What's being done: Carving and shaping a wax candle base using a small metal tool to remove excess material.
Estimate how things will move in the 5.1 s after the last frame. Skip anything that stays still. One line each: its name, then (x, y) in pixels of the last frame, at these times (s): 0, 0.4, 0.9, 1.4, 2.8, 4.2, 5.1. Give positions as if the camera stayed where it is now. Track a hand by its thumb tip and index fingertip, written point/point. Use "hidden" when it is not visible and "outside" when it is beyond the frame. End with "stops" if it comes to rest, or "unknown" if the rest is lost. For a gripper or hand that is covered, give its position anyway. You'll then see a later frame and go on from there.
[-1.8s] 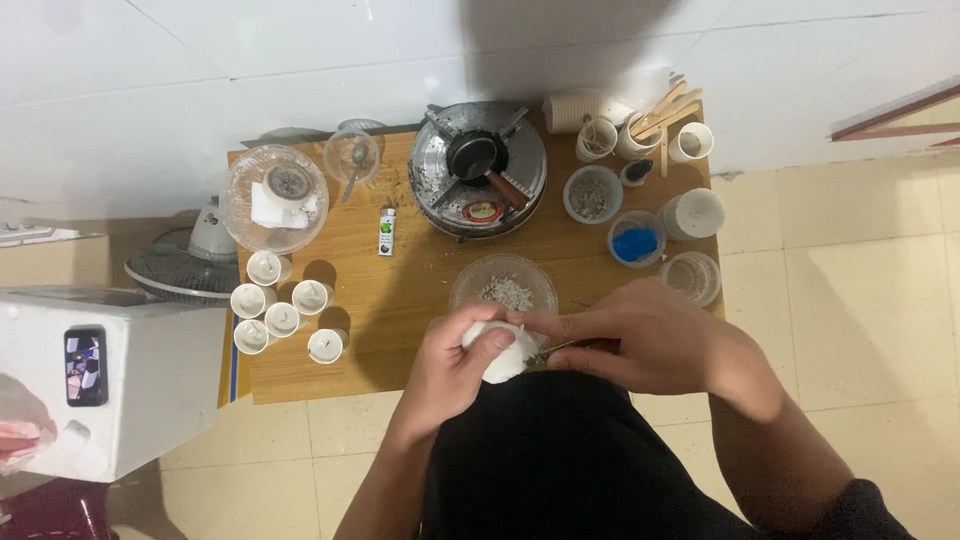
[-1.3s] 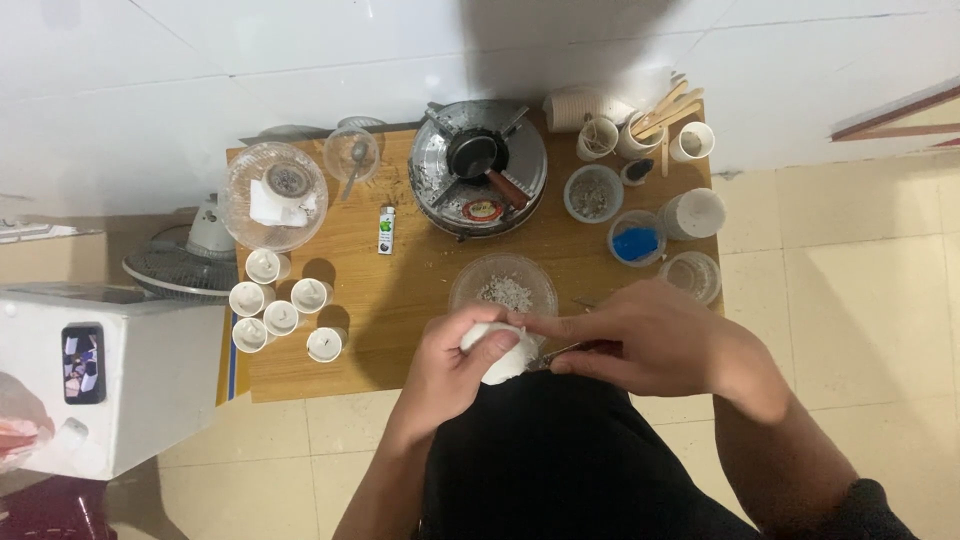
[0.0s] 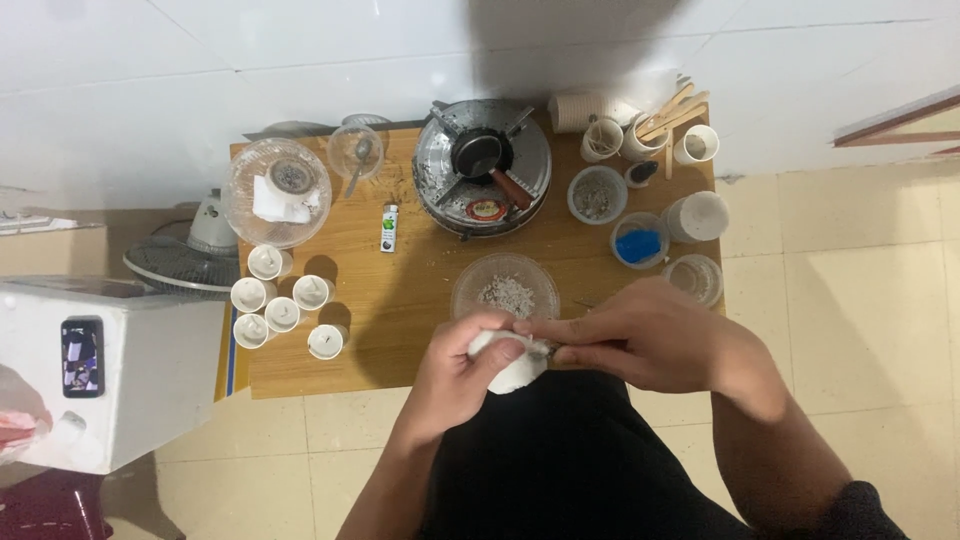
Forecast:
white wax candle base: (509, 360) (505, 357) (505, 360) (502, 354) (495, 322) (498, 337) (514, 349)
small metal carving tool: (546, 348) (558, 354) (548, 354) (554, 351) (542, 270) (552, 312) (546, 328)
left hand: (519, 337)/(523, 326) (515, 334)/(519, 324) (517, 337)/(521, 326) (515, 333)/(519, 323) (488, 334)/(480, 299) (493, 338)/(481, 331) (516, 358)/(504, 332)
right hand: (560, 351)/(522, 331) (559, 363)/(519, 331) (559, 354)/(523, 331) (556, 359)/(519, 331) (555, 289)/(523, 265) (555, 323)/(524, 286) (559, 332)/(530, 308)

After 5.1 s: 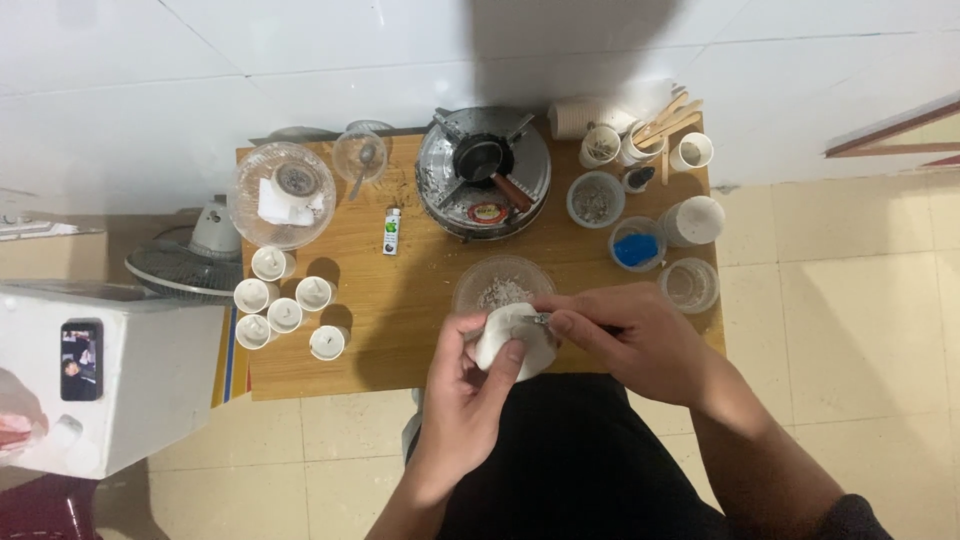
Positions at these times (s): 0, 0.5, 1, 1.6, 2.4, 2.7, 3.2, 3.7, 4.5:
white wax candle base: (514, 341) (513, 343) (505, 349) (501, 354) (501, 345) stops
small metal carving tool: (546, 320) (546, 325) (541, 337) (543, 347) (543, 346) (543, 344) (537, 340) stops
left hand: (517, 349)/(505, 325) (518, 355)/(506, 327) (508, 365)/(503, 327) (506, 371)/(501, 338) (508, 361)/(504, 327) stops
right hand: (558, 323)/(530, 301) (555, 333)/(529, 303) (555, 340)/(526, 317) (550, 349)/(517, 329) (549, 348)/(516, 316) (548, 349)/(516, 317) (542, 347)/(518, 318) stops

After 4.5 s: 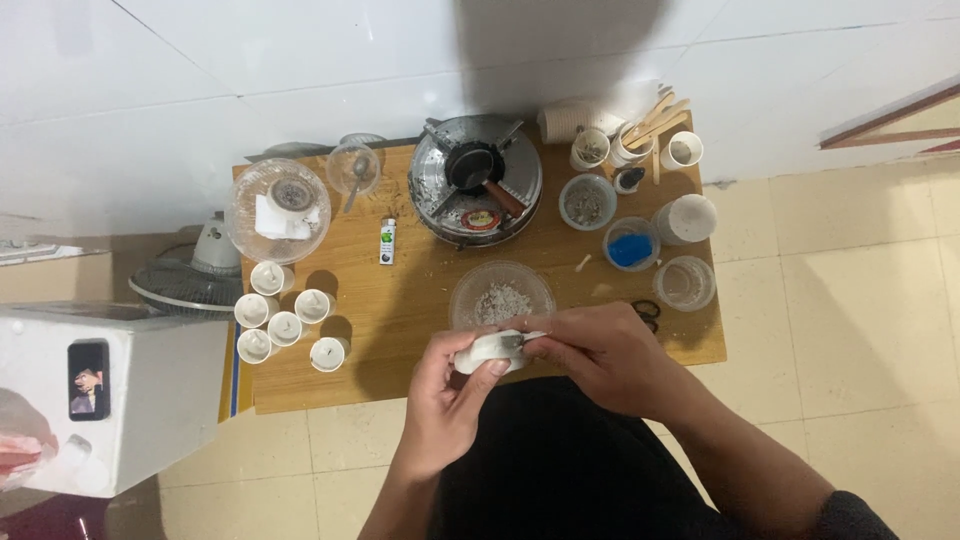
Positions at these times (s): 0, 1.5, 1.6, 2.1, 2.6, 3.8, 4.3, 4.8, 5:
white wax candle base: (490, 353) (482, 338) (481, 339) (484, 328) (481, 325) stops
small metal carving tool: (528, 337) (499, 323) (497, 322) (499, 312) stops
left hand: (497, 368)/(481, 338) (490, 337)/(484, 331) (492, 337)/(484, 331) (489, 329)/(485, 324) (488, 327)/(482, 319) (488, 328)/(481, 313) (487, 329)/(481, 318) (485, 325)/(472, 332) (482, 326)/(472, 319)
right hand: (530, 348)/(504, 320) (503, 317)/(486, 326) (496, 312)/(499, 344) (496, 305)/(501, 332) (499, 310)/(521, 339) (499, 305)/(491, 318) (498, 300)/(498, 328) (508, 294)/(505, 331) (507, 299)/(499, 314)

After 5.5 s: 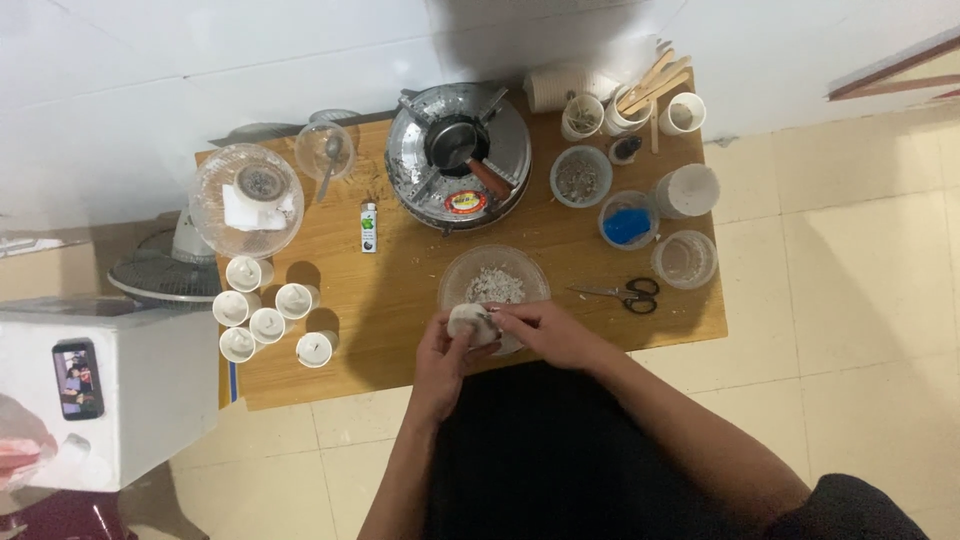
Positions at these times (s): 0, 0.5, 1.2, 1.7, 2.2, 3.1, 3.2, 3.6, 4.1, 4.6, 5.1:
left hand: (470, 326)/(471, 315) (484, 326)/(477, 324) (487, 334)/(482, 328) (484, 335)/(479, 328) (482, 336)/(477, 326) (481, 329)/(475, 322) (480, 327)/(473, 324) (481, 324)/(470, 332) stops
right hand: (494, 316)/(481, 306) (495, 300)/(522, 338) (495, 311)/(483, 329) (499, 319)/(527, 354) (500, 319)/(487, 338) (500, 315)/(510, 355) (499, 314)/(478, 323) (501, 313)/(481, 299) stops

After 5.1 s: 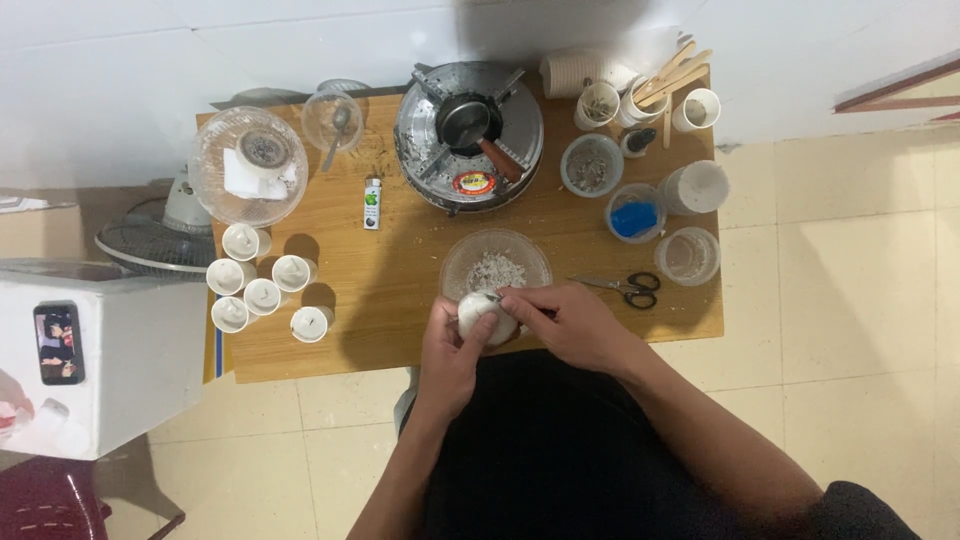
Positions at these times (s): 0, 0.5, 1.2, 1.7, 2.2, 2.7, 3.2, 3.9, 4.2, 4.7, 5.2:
white wax candle base: (486, 316) (488, 323) (488, 331) (489, 329) (485, 333) (483, 336) (482, 336) (489, 329) stops
small metal carving tool: (497, 297) (500, 303) (505, 315) (509, 314) (510, 320) (508, 323) (506, 320) (517, 315) stops
left hand: (494, 311)/(477, 318) (498, 320)/(478, 322) (500, 339)/(468, 339) (501, 339)/(470, 337) (501, 340)/(471, 340) (497, 343)/(469, 345) (501, 342)/(471, 343) (501, 335)/(487, 322) stops
right hand: (511, 297)/(490, 285) (511, 297)/(489, 291) (511, 308)/(495, 328) (515, 306)/(523, 344) (522, 315)/(493, 314) (512, 318)/(483, 321) (508, 313)/(481, 315) (520, 306)/(558, 342) (514, 304)/(556, 337) stops

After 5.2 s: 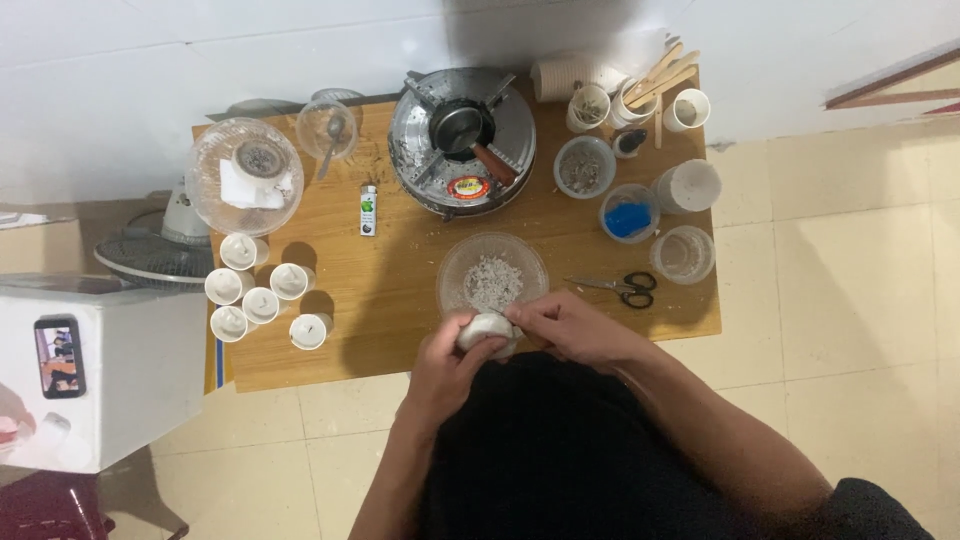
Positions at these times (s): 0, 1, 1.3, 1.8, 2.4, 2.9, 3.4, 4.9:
white wax candle base: (486, 333) (490, 346) (491, 351) (486, 353) (488, 356) (493, 366) (492, 375) (489, 378)
small metal carving tool: (510, 316) (513, 319) (513, 321) (511, 323) (508, 330) (512, 337) (518, 349) (515, 348)
left hand: (499, 344)/(483, 324) (495, 332)/(503, 333) (496, 339)/(502, 339) (491, 342)/(496, 340) (496, 346)/(495, 346) (502, 363)/(513, 337) (504, 374)/(515, 350) (505, 380)/(497, 369)
right hand: (503, 303)/(544, 341) (518, 314)/(495, 328) (514, 322)/(490, 329) (518, 320)/(487, 307) (512, 325)/(480, 308) (518, 335)/(482, 316) (519, 347)/(477, 331) (520, 350)/(495, 360)

